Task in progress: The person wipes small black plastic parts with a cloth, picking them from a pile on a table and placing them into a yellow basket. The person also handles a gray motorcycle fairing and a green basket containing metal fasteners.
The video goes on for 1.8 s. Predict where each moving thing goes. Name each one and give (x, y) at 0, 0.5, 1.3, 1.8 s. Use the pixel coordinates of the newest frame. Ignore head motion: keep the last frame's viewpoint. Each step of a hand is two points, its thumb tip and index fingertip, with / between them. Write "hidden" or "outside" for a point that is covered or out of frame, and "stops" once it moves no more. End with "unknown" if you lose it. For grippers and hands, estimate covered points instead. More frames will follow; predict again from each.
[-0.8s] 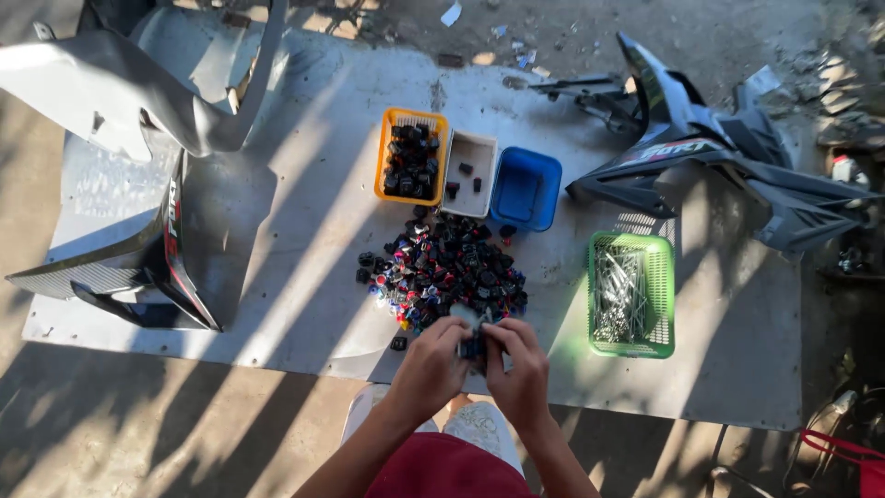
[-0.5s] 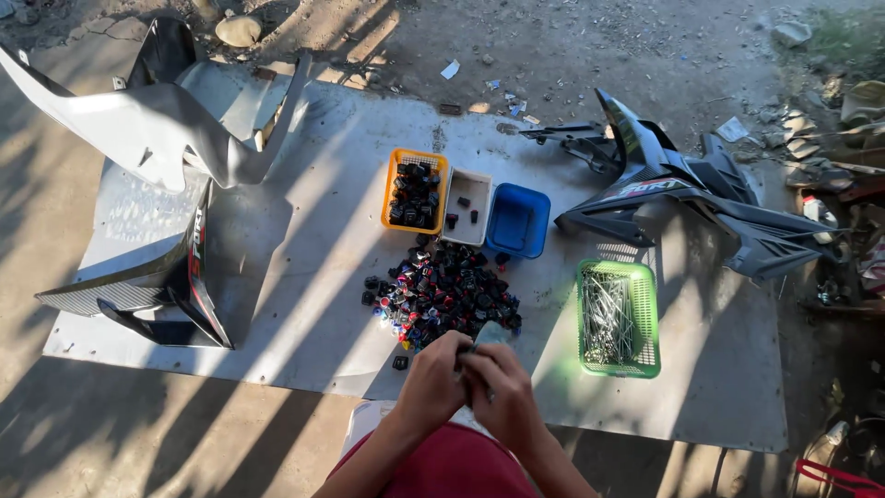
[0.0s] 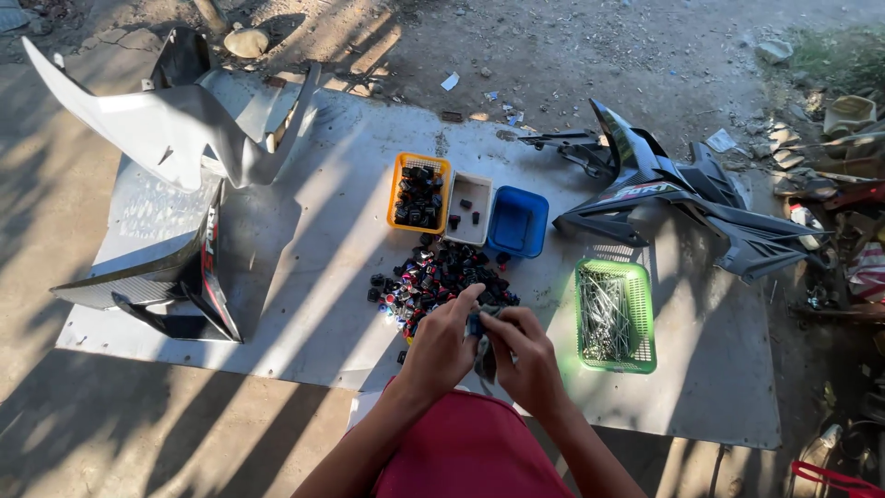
left hand: (470, 335)/(482, 282) (489, 331)/(492, 294) (465, 325)/(471, 301) (471, 321)/(472, 303)
right hand: (492, 328)/(477, 319) (506, 317)/(493, 298) (479, 338)/(466, 327) (485, 344)/(486, 318)

